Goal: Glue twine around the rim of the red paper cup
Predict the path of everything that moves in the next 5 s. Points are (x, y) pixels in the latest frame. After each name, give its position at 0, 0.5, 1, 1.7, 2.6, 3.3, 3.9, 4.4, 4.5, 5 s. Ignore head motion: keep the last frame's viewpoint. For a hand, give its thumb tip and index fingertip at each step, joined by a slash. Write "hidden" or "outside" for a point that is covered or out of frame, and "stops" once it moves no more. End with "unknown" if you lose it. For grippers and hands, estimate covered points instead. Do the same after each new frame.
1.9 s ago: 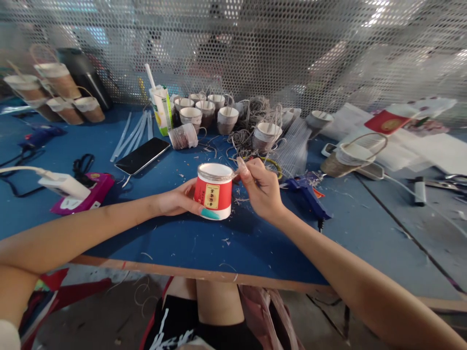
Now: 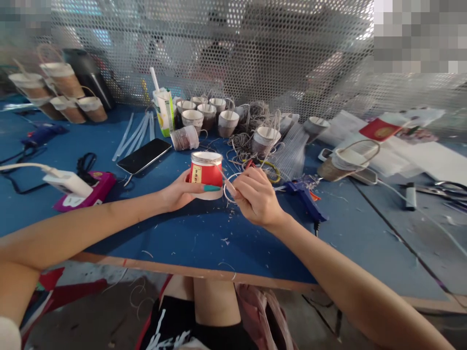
blue hot glue gun: (303, 198) (302, 196) (336, 165) (272, 169) (264, 171) (263, 171) (265, 170) (265, 170) (265, 169) (269, 168)
left hand: (207, 188)/(215, 171) (205, 190)/(214, 168) (206, 187)/(214, 168) (205, 190)/(216, 170) (206, 192)/(214, 178) (206, 193)/(215, 178) (205, 193)/(214, 176) (204, 193)/(212, 174) (204, 194)/(213, 177) (197, 194)/(215, 182)
right hand: (230, 187)/(233, 198) (295, 205)/(314, 204) (337, 196)/(337, 189) (267, 179)/(276, 203) (260, 181)/(272, 204) (260, 181)/(270, 205) (261, 180)/(273, 203) (261, 179)/(273, 203) (263, 179)/(273, 203) (266, 178)/(276, 203)

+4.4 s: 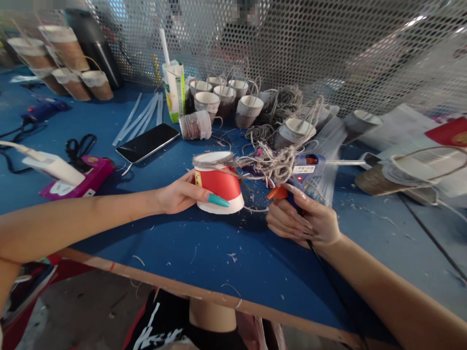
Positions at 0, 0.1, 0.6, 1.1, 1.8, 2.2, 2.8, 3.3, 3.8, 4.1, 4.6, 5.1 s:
blue hot glue gun: (299, 176) (299, 176) (306, 175) (301, 176) (300, 178) (302, 179) (301, 184) (302, 186) (305, 185) (307, 183) (365, 199) (353, 227)
left hand: (213, 198)/(225, 174) (212, 199)/(226, 177) (204, 198)/(227, 184) (191, 196)/(230, 179) (196, 197)/(231, 184) (211, 192)/(226, 179) (217, 196)/(229, 175) (217, 198)/(229, 181) (215, 195)/(226, 178) (213, 193)/(229, 173) (220, 189)/(229, 167) (215, 193)/(226, 171)
right hand: (292, 188)/(302, 220) (294, 189)/(303, 221) (300, 189)/(307, 221) (295, 189)/(302, 219) (295, 192)/(304, 224) (288, 187)/(282, 212) (256, 203)/(277, 209) (265, 204)/(285, 214) (270, 205)/(287, 216) (266, 196)/(285, 209) (326, 198)/(413, 192) (224, 191)/(241, 177)

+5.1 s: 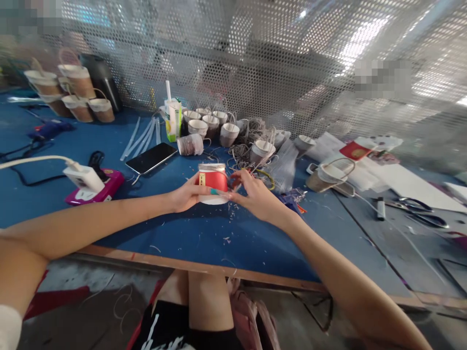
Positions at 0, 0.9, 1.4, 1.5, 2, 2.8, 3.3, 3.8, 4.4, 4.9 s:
red paper cup: (213, 183) (215, 191) (216, 194) (216, 194) (216, 195) (211, 182) (212, 180) (212, 181) (214, 184) (214, 185)
blue hot glue gun: (290, 201) (290, 201) (290, 201) (290, 201) (290, 201) (290, 201) (290, 201) (301, 198) (266, 177) (255, 177)
left hand: (213, 191)/(218, 176) (211, 199)/(223, 187) (208, 203)/(225, 191) (208, 203)/(225, 193) (206, 203)/(225, 192) (217, 195)/(220, 175) (211, 190)/(219, 174) (210, 189)/(219, 176) (213, 191)/(220, 176) (217, 194)/(220, 179)
right hand: (219, 190)/(228, 181) (249, 169)/(245, 189) (246, 172)/(243, 192) (245, 173)/(243, 192) (240, 173)/(241, 193) (246, 176)/(253, 167) (276, 200)/(292, 189) (293, 207)/(297, 209) (265, 182)/(259, 199) (254, 187)/(253, 204)

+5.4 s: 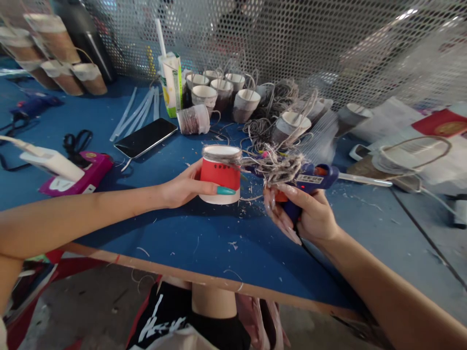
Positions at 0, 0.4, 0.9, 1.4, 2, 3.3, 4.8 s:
left hand: (220, 191)/(228, 166) (218, 190)/(228, 167) (217, 190)/(227, 167) (215, 190)/(228, 165) (209, 187)/(224, 168) (210, 189)/(226, 171) (213, 192)/(228, 174)
right hand: (281, 185)/(273, 204) (283, 182)/(275, 205) (282, 177)/(274, 204) (283, 178)/(275, 204) (283, 174)/(278, 202) (285, 175)/(279, 202) (285, 178)/(278, 205)

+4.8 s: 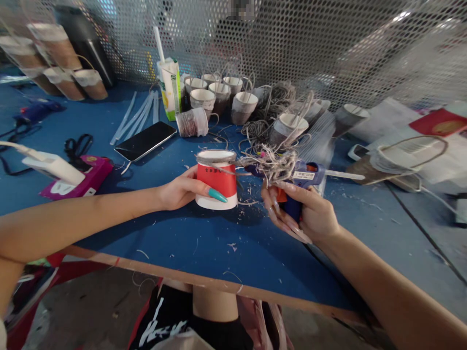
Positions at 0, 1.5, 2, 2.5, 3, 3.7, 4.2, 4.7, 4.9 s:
blue hot glue gun: (298, 183) (301, 187) (303, 187) (306, 186) (307, 177) (346, 227) stops
left hand: (211, 194)/(226, 176) (221, 195)/(226, 173) (220, 193)/(228, 172) (214, 191)/(226, 170) (215, 185)/(226, 167) (219, 183)/(227, 163) (219, 194)/(228, 168) (219, 199)/(229, 171) (221, 202)/(229, 172)
right hand: (281, 179)/(276, 206) (275, 186)/(276, 213) (275, 190)/(288, 216) (279, 182)/(290, 217) (277, 168)/(282, 196) (297, 203)/(314, 186) (275, 192)/(271, 204) (293, 181)/(287, 199) (272, 205)/(267, 213)

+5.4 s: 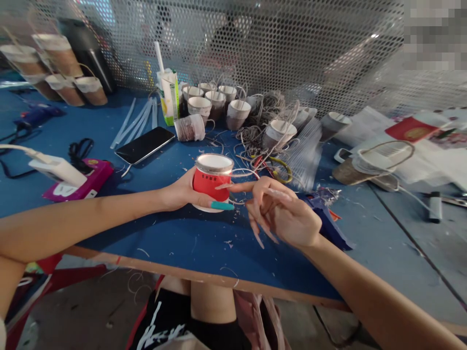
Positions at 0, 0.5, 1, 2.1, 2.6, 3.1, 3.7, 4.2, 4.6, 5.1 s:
red paper cup: (212, 183) (214, 185) (213, 185) (209, 166) (198, 160) (206, 165) (208, 173) (212, 180) stops
blue hot glue gun: (325, 216) (325, 216) (325, 216) (325, 216) (325, 216) (332, 215) hidden (272, 179) (275, 181) (275, 182)
strand of twine: (244, 173) (246, 171) (246, 172) (240, 170) (234, 166) (236, 169) (240, 176) (238, 180) (239, 183) (240, 186)
left hand: (215, 206)/(226, 175) (211, 202)/(231, 177) (211, 205)/(228, 180) (220, 184)/(217, 149) (213, 170)/(206, 150) (210, 178)/(217, 153) (213, 187)/(220, 165) (216, 196)/(224, 176) (218, 200)/(223, 180) (218, 200)/(225, 180)
right hand: (275, 189)/(265, 203) (282, 170)/(272, 190) (280, 185)/(264, 202) (264, 183)/(256, 184) (315, 191)/(355, 189) (322, 214)/(335, 212) (295, 172)/(282, 192) (263, 187)/(263, 211) (262, 187)/(264, 214) (261, 188)/(264, 215)

